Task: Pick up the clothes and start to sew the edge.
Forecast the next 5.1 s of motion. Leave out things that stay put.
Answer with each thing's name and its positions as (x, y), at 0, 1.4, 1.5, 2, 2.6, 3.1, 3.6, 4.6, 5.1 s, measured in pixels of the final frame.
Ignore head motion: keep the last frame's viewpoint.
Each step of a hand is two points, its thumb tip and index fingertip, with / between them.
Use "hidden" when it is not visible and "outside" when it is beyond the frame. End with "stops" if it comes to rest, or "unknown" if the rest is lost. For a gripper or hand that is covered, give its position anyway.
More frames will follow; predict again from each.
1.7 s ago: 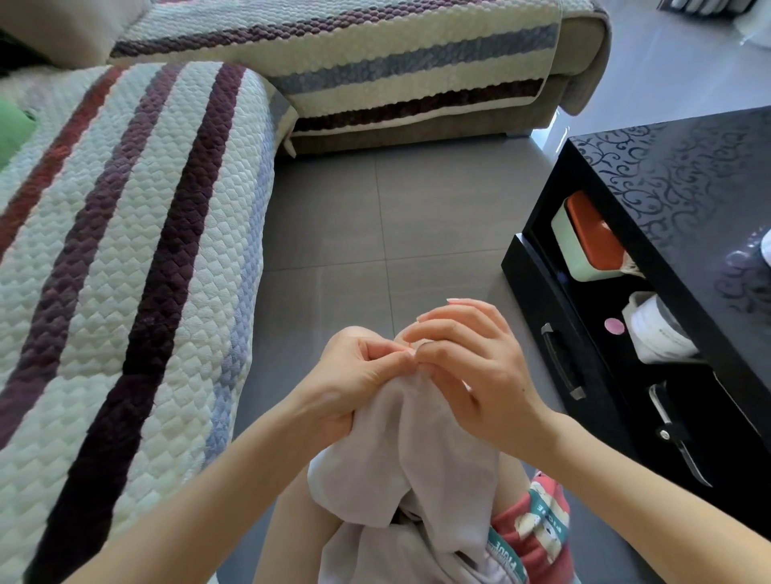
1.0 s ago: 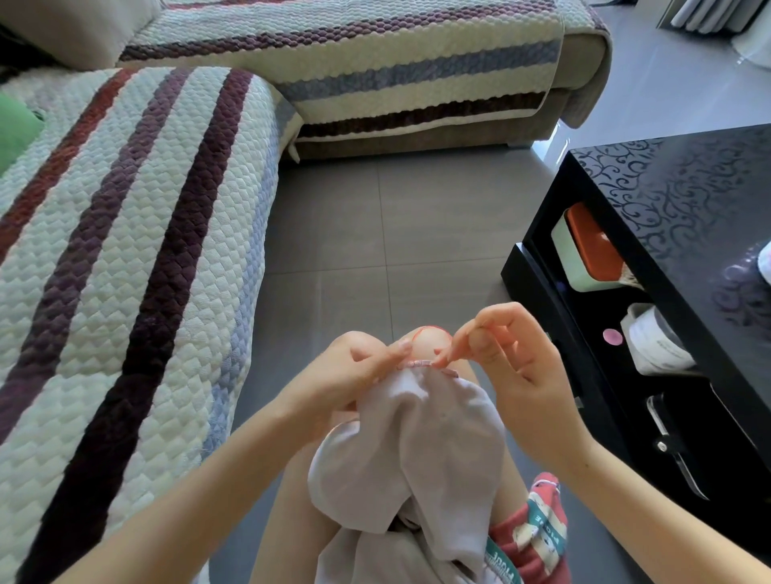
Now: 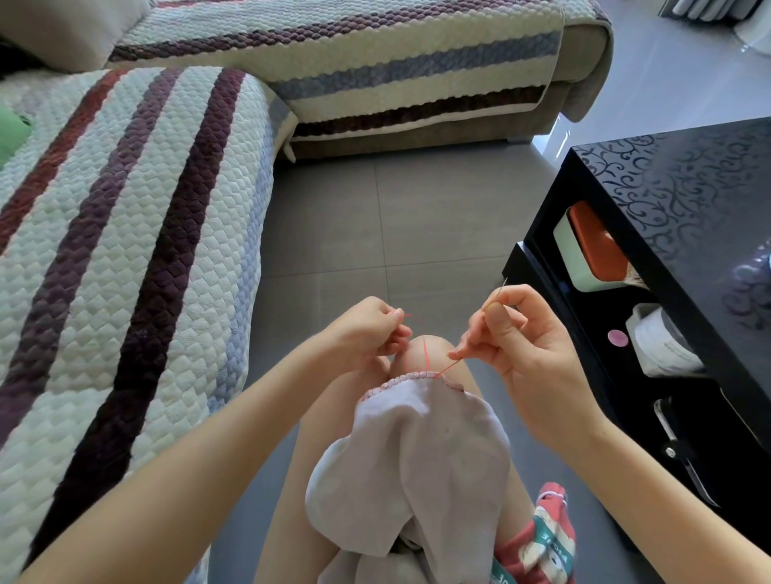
light grey garment with red patterned part: (412, 484) (412, 491) (414, 487) (413, 486) (412, 496) (411, 497) (411, 483) (401, 479) (398, 477)
sewing needle with red thread: (494, 296) (539, 203) (559, 159) (481, 259) (464, 330) (456, 318) (534, 241) (437, 335) (411, 373)
left hand: (397, 310)/(407, 328) (463, 383)/(448, 389) (467, 376)/(455, 380) (457, 390)/(448, 388) (442, 401)/(437, 406) (442, 408)/(438, 410) (424, 360)/(429, 380) (391, 401)/(387, 398) (391, 392)/(381, 401)
right hand: (489, 308)/(482, 316) (539, 197)/(531, 210) (552, 166)/(553, 178) (474, 258)/(465, 259) (458, 330)/(468, 338) (452, 311)/(450, 308) (533, 242)/(530, 249) (442, 331)/(434, 342) (421, 362)/(404, 371)

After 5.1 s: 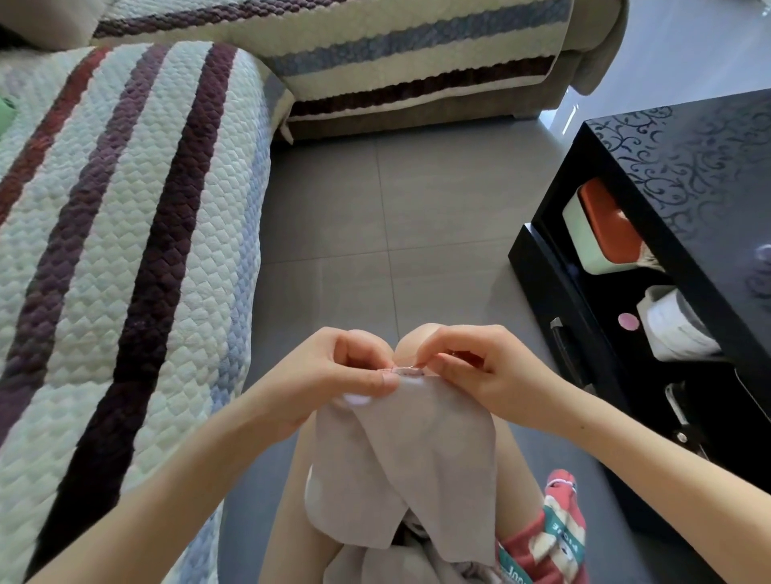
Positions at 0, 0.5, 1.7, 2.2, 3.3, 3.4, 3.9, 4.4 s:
light grey garment with red patterned part: (407, 477) (406, 477) (410, 495) (409, 498) (405, 474) (405, 474) (410, 482) (407, 483)
sewing needle with red thread: (419, 366) (417, 373) (410, 363) (505, 316) (448, 257) (472, 241) (576, 174) (456, 332)
left hand: (399, 387)/(388, 396) (399, 384)/(403, 394) (420, 374)/(423, 373) (425, 378)/(422, 363) (421, 253)/(411, 252) (430, 292)/(400, 297) (441, 371)/(436, 377) (417, 387)/(416, 392)
right hand: (430, 354)/(412, 364) (425, 365)/(416, 373) (414, 358)/(407, 362) (513, 311)/(500, 315) (447, 260)/(439, 262) (453, 254)/(445, 270) (563, 185)/(557, 184) (451, 339)/(431, 329)

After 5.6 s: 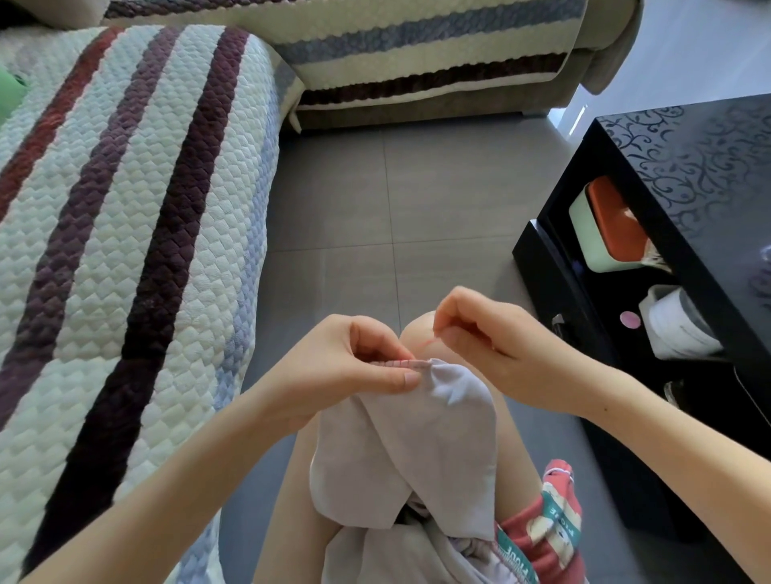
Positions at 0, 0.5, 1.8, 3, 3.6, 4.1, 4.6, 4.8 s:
light grey garment with red patterned part: (407, 464) (413, 456) (417, 467) (417, 466) (417, 466) (421, 467) (422, 471) (412, 471)
sewing needle with red thread: (430, 341) (428, 358) (438, 360) (525, 255) (437, 262) (518, 229) (565, 193) (497, 251)
left hand: (423, 385)/(421, 378) (418, 371)/(418, 371) (433, 362)/(435, 361) (412, 267)/(414, 269) (444, 212)/(435, 227) (473, 377)/(447, 375) (448, 380)/(436, 378) (441, 398)/(423, 389)
right hand: (443, 328)/(446, 336) (432, 352)/(429, 360) (443, 351)/(433, 340) (523, 259)/(506, 276) (443, 274)/(425, 259) (506, 231)/(496, 248) (565, 205)/(558, 210) (498, 257)/(483, 258)

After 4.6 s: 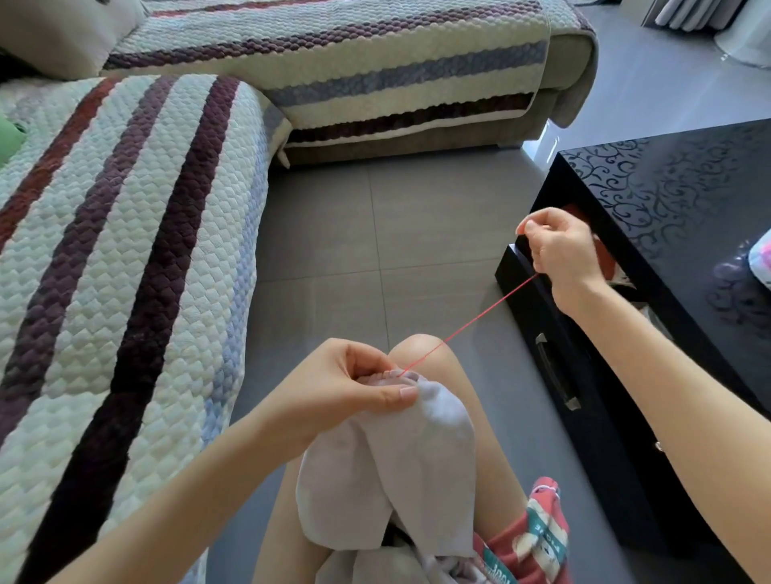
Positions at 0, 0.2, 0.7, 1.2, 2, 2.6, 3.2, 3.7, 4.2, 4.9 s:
light grey garment with red patterned part: (395, 482) (387, 482) (384, 486) (378, 492) (378, 474) (376, 475) (381, 483) (386, 500) (384, 503) (384, 473)
sewing needle with red thread: (528, 222) (469, 276) (421, 345) (397, 333) (410, 380) (407, 386) (405, 384) (382, 391) (388, 386) (494, 267)
left hand: (421, 397)/(412, 396) (415, 414)/(401, 408) (431, 413)/(380, 425) (431, 421)/(358, 430) (392, 402)/(392, 400) (404, 411)/(404, 411) (393, 383)/(398, 385) (398, 381)/(403, 388) (405, 383)/(402, 380) (388, 282)/(355, 333)
right hand: (529, 232)/(523, 237) (470, 281)/(456, 283) (421, 347)/(425, 354) (386, 330)/(383, 313) (415, 375)/(411, 382) (397, 387)/(397, 392) (408, 381)/(400, 367) (384, 384)/(377, 381) (398, 376)/(385, 382) (482, 262)/(462, 275)

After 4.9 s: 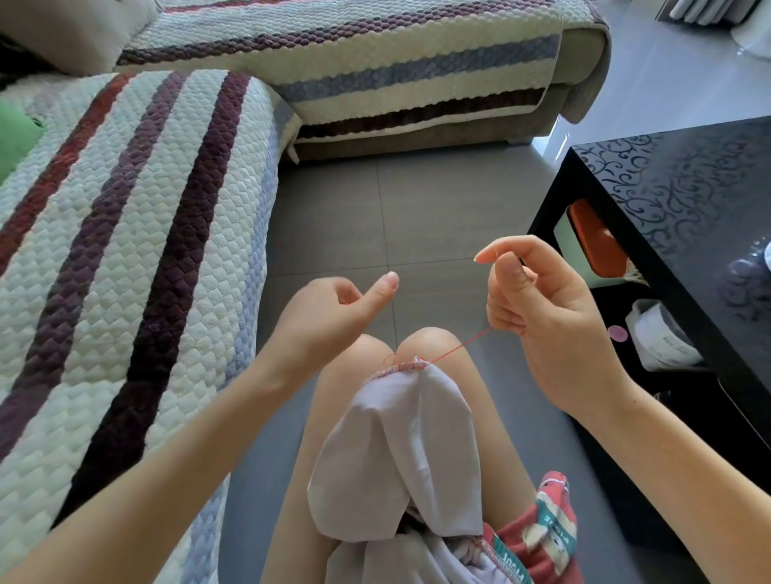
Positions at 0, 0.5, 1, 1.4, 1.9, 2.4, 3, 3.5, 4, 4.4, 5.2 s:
sewing needle with red thread: (511, 256) (488, 269) (408, 296) (411, 286) (547, 192) (477, 254) (420, 349) (418, 325) (418, 359) (421, 375) (420, 380)
left hand: (402, 272)/(368, 323) (409, 348)/(402, 358) (403, 254)/(389, 281) (400, 266)/(400, 287) (431, 372)/(422, 375) (420, 380)/(407, 386) (427, 405)/(408, 397) (427, 382)/(411, 393) (417, 398)/(414, 406) (411, 397)/(418, 396) (408, 393)/(418, 402)
right hand: (498, 251)/(478, 264) (487, 279)/(477, 292) (421, 299)/(420, 304) (412, 294)/(415, 278) (536, 202)/(531, 201) (479, 259)/(471, 258) (420, 338)/(418, 347) (421, 315)/(425, 327) (426, 353)/(425, 362) (425, 366)/(424, 378) (420, 376)/(417, 382)

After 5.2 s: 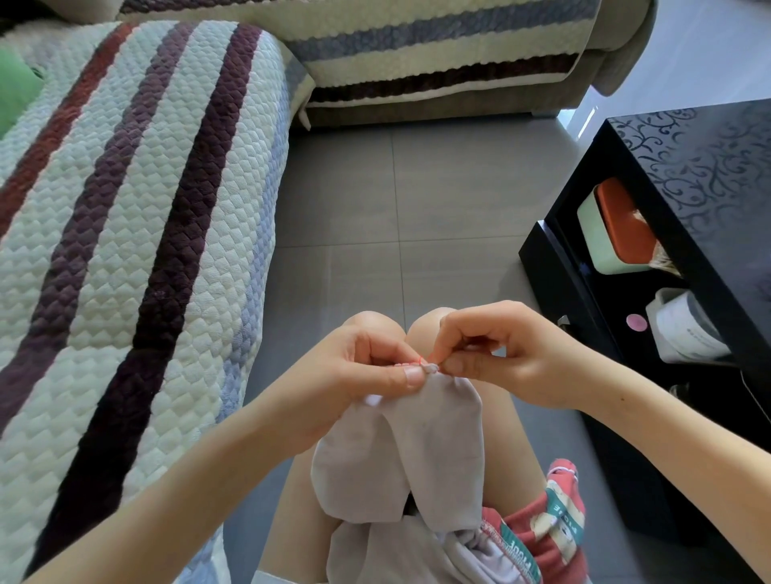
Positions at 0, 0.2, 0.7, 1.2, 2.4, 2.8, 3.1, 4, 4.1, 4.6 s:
light grey garment with red patterned part: (404, 465) (404, 464) (405, 462) (404, 475) (404, 445) (404, 445) (404, 445) (404, 458) (404, 461) (402, 467)
sewing needle with red thread: (437, 366) (439, 370) (441, 360) (418, 346) (558, 204) (410, 271) (431, 250) (597, 128) (587, 143) (431, 359)
left hand: (425, 380)/(436, 390) (429, 383)/(431, 396) (423, 363)/(432, 367) (424, 346)/(431, 353) (381, 236)/(375, 250) (416, 218)/(408, 242) (420, 234)/(411, 255) (439, 359)/(432, 364) (439, 368)/(421, 369) (430, 377)/(422, 380)
right hand: (437, 361)/(435, 368) (435, 364)/(435, 372) (441, 363)/(440, 365) (429, 340)/(419, 336) (553, 204)/(529, 209) (425, 269)/(407, 281) (434, 250)/(412, 215) (586, 163)/(581, 155) (584, 155)/(571, 153) (424, 361)/(420, 365)

